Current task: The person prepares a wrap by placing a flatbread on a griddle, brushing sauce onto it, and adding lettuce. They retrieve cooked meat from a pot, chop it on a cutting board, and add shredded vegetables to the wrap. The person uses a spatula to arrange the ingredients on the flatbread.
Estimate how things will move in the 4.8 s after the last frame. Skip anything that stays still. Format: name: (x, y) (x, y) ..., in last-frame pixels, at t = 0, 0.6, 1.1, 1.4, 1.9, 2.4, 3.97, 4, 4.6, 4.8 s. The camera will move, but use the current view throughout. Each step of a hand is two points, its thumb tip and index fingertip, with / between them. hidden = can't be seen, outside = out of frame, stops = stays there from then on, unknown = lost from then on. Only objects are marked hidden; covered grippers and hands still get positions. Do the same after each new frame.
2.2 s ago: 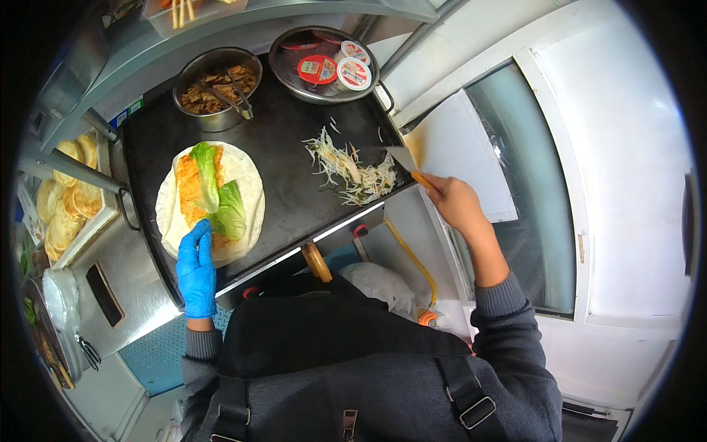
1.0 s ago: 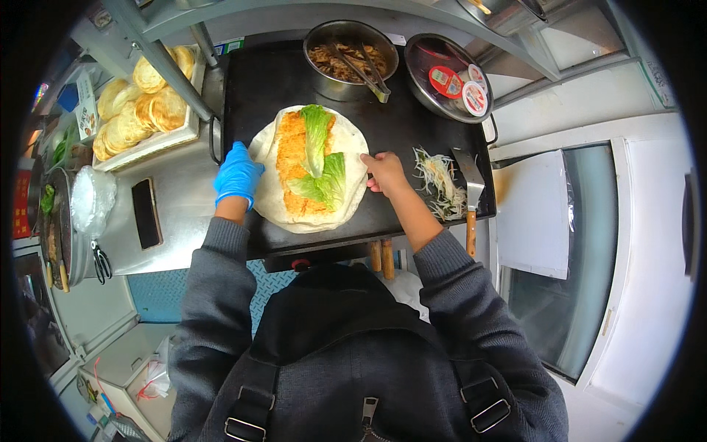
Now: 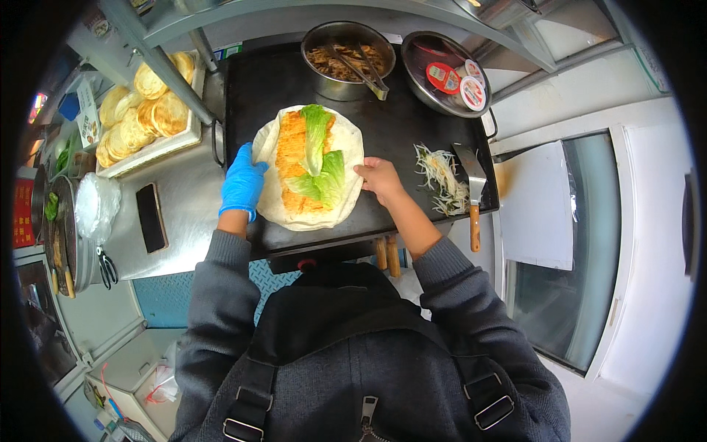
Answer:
metal spatula with wooden handle: (476, 183) (474, 183) (494, 194) (499, 182) (475, 192) (481, 174) (487, 168) (489, 168) (461, 200) (453, 203)
pile of shredded vegetables: (442, 179) (442, 179) (442, 179) (442, 179) (440, 181) (436, 187) (436, 187) (436, 187) (436, 203) (429, 207)
left hand: (262, 164)/(248, 145) (388, 192)/(389, 167) (376, 201)/(378, 180) (368, 204)/(370, 184) (358, 203)/(361, 184) (364, 204)/(366, 186) (391, 181)/(384, 167) (393, 182)/(386, 168) (393, 207)/(386, 190) (387, 211)/(380, 194)
right hand: (354, 167)/(353, 166) (469, 233)/(478, 207) (489, 220)/(490, 203) (506, 210)/(506, 216) (490, 192)/(499, 207) (488, 203)/(485, 188) (507, 215)/(506, 203) (506, 212)/(506, 203) (492, 215)/(486, 211) (485, 208)/(479, 208)

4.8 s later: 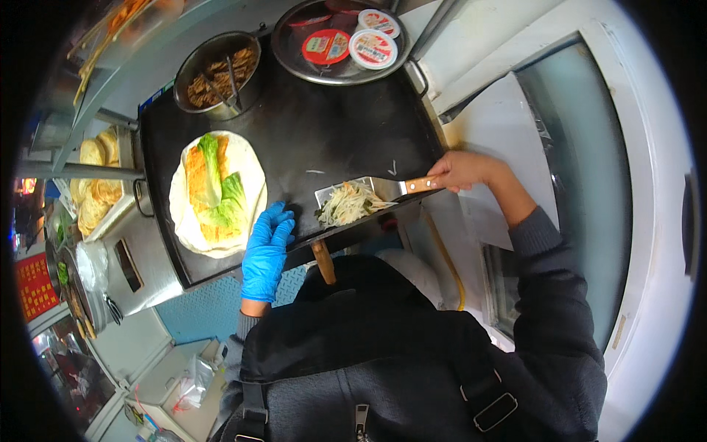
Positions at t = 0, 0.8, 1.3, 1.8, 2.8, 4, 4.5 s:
metal spatula with wooden handle: (387, 189) (351, 164) (252, 172) (245, 189) (233, 201) (363, 189) (458, 167)
pile of shredded vegetables: (350, 203) (307, 174) (219, 161) (219, 169) (213, 199) (215, 179) (216, 183)
left hand: (287, 225)/(283, 206) (243, 233)/(238, 218) (182, 217)/(183, 204) (189, 165)/(197, 155) (188, 175)/(192, 161) (212, 206)/(211, 185) (276, 207)/(272, 181)
right hand: (432, 186)/(428, 186) (404, 154)/(404, 166) (290, 191)/(291, 201) (265, 240)/(274, 229) (281, 262)/(269, 235) (412, 233)/(411, 223) (499, 158)/(499, 161)

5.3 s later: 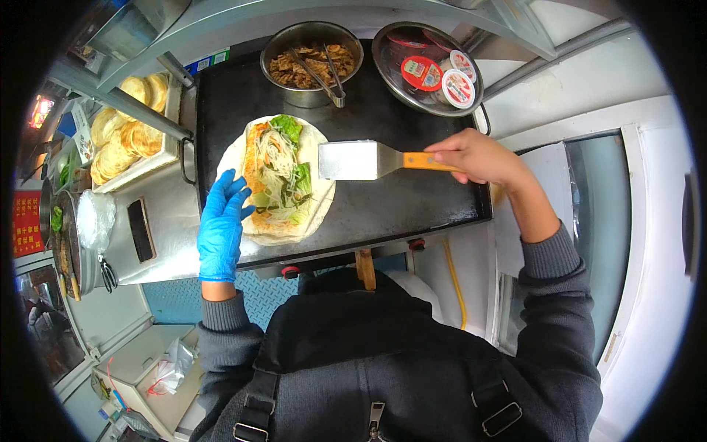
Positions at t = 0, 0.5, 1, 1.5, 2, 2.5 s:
metal spatula with wooden handle: (389, 160) (504, 195) (453, 203) (427, 214) (367, 180) (329, 168)
left hand: (240, 191)/(234, 169) (330, 224)/(333, 207) (321, 222)/(324, 204) (343, 223)/(343, 209) (240, 190)/(242, 175) (241, 180)/(246, 164)
right hand: (432, 156)/(425, 156) (540, 207)/(535, 196) (502, 196)/(495, 193) (472, 212)/(466, 207) (420, 193)/(413, 183) (379, 225)/(380, 198)

